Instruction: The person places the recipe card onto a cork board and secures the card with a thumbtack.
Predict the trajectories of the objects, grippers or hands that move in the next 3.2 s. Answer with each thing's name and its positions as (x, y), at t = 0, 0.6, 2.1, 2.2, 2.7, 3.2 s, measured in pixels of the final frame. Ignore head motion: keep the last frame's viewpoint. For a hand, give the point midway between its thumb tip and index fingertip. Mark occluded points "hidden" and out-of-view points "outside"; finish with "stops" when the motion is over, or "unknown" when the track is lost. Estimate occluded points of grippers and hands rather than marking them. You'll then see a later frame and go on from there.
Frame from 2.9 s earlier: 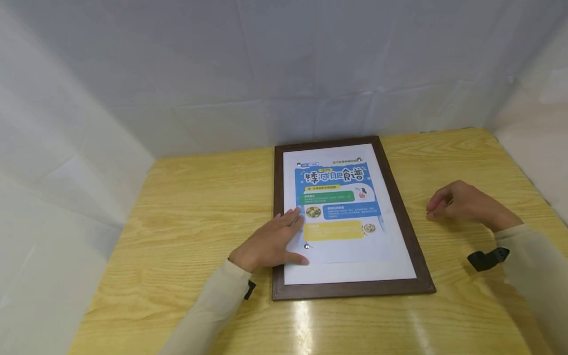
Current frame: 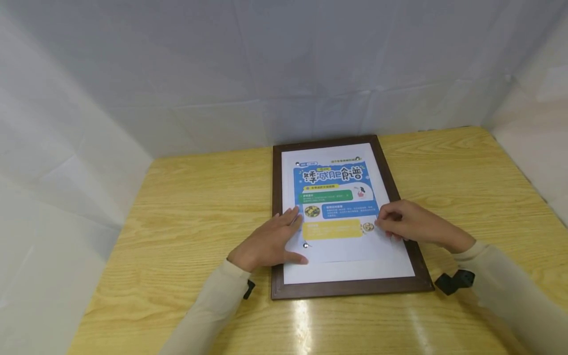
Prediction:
silver thumbtack: (376, 224) (373, 233) (373, 240) stops
right hand: (367, 226) (365, 232) (364, 237) stops

